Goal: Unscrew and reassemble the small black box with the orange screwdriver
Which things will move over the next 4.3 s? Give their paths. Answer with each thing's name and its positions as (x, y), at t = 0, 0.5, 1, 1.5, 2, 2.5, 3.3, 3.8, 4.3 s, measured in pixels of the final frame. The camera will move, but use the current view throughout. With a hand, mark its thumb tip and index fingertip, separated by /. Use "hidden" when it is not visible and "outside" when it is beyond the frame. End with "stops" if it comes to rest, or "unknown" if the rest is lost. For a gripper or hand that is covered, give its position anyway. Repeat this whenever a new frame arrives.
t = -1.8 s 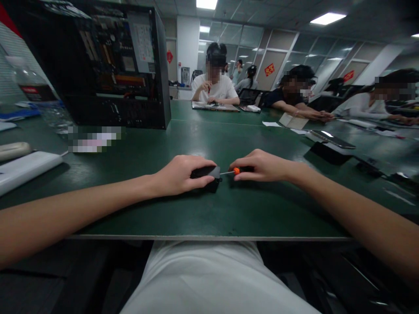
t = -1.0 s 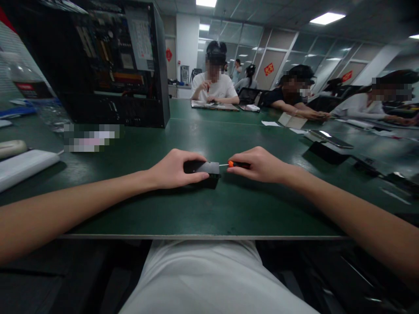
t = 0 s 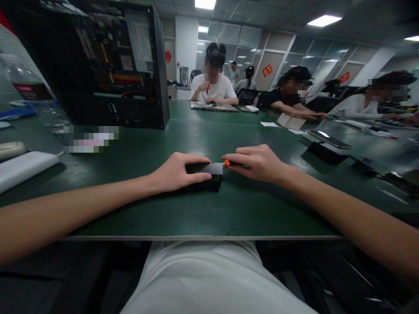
black box with green circuit board: (208, 181) (210, 183) (211, 185) (210, 184) (201, 179) (201, 179) (213, 176) (302, 174) (373, 173)
flat black box lid: (205, 168) (207, 170) (209, 173) (209, 173) (195, 144) (191, 151) (189, 149) (194, 153) (197, 154)
left hand: (212, 178)/(213, 166) (214, 181)/(214, 169) (214, 183)/(214, 171) (213, 182)/(217, 170) (197, 141)/(201, 155) (196, 148)/(194, 157) (194, 146)/(191, 153) (198, 152)/(195, 157) (202, 155)/(196, 161)
right hand: (229, 167)/(223, 161) (231, 167)/(224, 162) (225, 173)/(217, 170) (229, 173)/(223, 168) (228, 166)/(226, 163) (209, 189)/(201, 164) (216, 188)/(204, 168) unknown

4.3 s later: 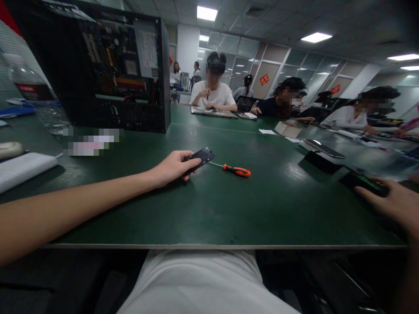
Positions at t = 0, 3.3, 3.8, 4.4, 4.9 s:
black box with green circuit board: (368, 184) (345, 179) (358, 187) stops
small closed black box: (323, 163) (323, 163) (323, 163) (314, 160) (279, 145)
left hand: (204, 161)/(198, 167) (212, 192)/(215, 195) (212, 192)/(214, 195) (210, 195)/(214, 199) (210, 180)/(218, 158)
right hand: (347, 185)/(369, 189) (338, 176)/(344, 173) unknown

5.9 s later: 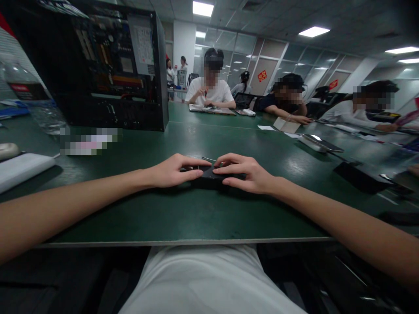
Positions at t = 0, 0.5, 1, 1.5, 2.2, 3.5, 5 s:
orange and black screwdriver: (209, 160) (209, 160) (236, 155) (257, 148) (262, 145) (235, 134) (237, 138)
left hand: (204, 175)/(213, 167) (215, 178)/(220, 169) (219, 179)/(221, 169) (216, 179)/(226, 170) (211, 183)/(221, 173) (211, 183)/(222, 173) (213, 181)/(216, 171)
right hand: (225, 184)/(214, 175) (232, 170)/(223, 158) (240, 157)/(239, 155) (258, 142)/(258, 142) (276, 130)/(269, 136) (226, 125)/(233, 124) (233, 128)/(235, 134)

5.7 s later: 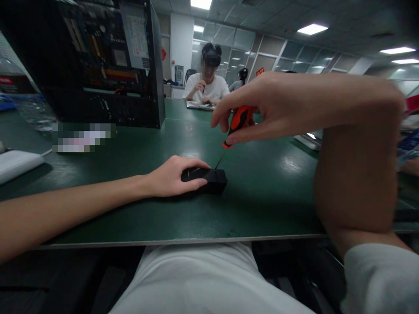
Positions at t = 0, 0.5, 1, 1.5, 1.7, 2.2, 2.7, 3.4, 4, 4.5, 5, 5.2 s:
orange and black screwdriver: (231, 136) (229, 136) (228, 135) (225, 137) (224, 139) (214, 143) (213, 144) (212, 144) (211, 145) (211, 144) (219, 145) (227, 161)
left hand: (206, 183)/(211, 171) (200, 183)/(212, 178) (205, 177)/(213, 175) (202, 178)/(214, 175) (203, 178)/(213, 175) (203, 178)/(214, 175) (203, 178)/(214, 175) (202, 177)/(214, 175) (202, 176)/(214, 175) (204, 173)/(215, 176) (215, 188)/(215, 175) (215, 196)/(215, 181)
right hand: (226, 138)/(214, 132) (224, 129)/(214, 131) (227, 131)/(210, 130) (220, 139)/(210, 132) (217, 142)/(208, 135) (207, 144)/(199, 141) (207, 144)/(199, 140) (202, 141)/(195, 141) (209, 143)/(189, 147) (207, 139)/(196, 145) (218, 150)/(216, 152) (228, 165)/(227, 161)

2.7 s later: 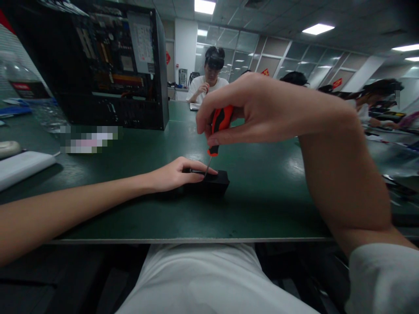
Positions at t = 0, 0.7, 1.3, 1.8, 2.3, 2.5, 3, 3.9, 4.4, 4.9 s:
orange and black screwdriver: (215, 144) (214, 144) (213, 145) (214, 145) (222, 146) (229, 161) (219, 176) (241, 169) (241, 171) (242, 174)
small closed black box: (208, 182) (208, 183) (208, 183) (208, 183) (207, 182) (205, 184) (205, 188) (206, 190) stops
left hand: (206, 178)/(217, 176) (204, 177)/(217, 176) (205, 176)/(217, 176) (207, 173)/(217, 176) (217, 188)/(217, 176) (217, 196)/(218, 181) (219, 200)/(219, 185) (219, 202)/(222, 184) stops
right hand: (209, 144)/(201, 141) (204, 141)/(198, 141) (211, 143)/(192, 147) (209, 139)/(199, 145) (220, 150)/(219, 152) (230, 166)/(229, 162) (239, 180)/(215, 185) (243, 172)/(232, 170) (242, 174)/(233, 172) (242, 177)/(233, 175)

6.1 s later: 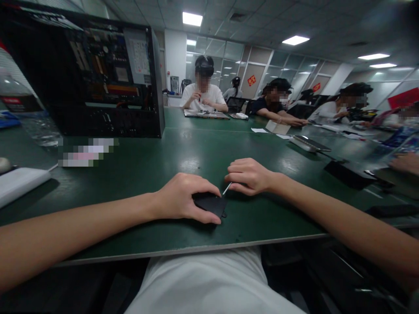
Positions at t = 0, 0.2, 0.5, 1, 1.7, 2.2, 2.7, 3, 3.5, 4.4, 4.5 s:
orange and black screwdriver: (229, 186) (234, 186) (233, 187) (238, 189) (241, 187) (238, 188) (238, 186) (237, 188) (232, 184) (224, 177) (224, 176)
small closed black box: (208, 206) (210, 206) (211, 208) (213, 207) (216, 200) (213, 196) (214, 198) (213, 198) (213, 196) (214, 190) (210, 189)
left hand: (220, 227)/(220, 200) (223, 225)/(222, 201) (223, 228)/(222, 202) (227, 225)/(223, 201) (229, 214)/(225, 193) (227, 207)/(222, 189) (227, 211)/(223, 191) (226, 209)/(223, 191) (222, 205)/(222, 189) (220, 196)/(220, 182) (214, 196)/(217, 180)
right hand: (228, 189)/(229, 184) (230, 188)/(240, 181) (228, 196)/(240, 182) (232, 197)/(245, 184) (236, 195)/(253, 182) (232, 195)/(245, 187) (233, 194)/(246, 184) (231, 196)/(246, 185) (230, 194)/(232, 193) (233, 183)/(222, 180) (233, 183)/(221, 178)

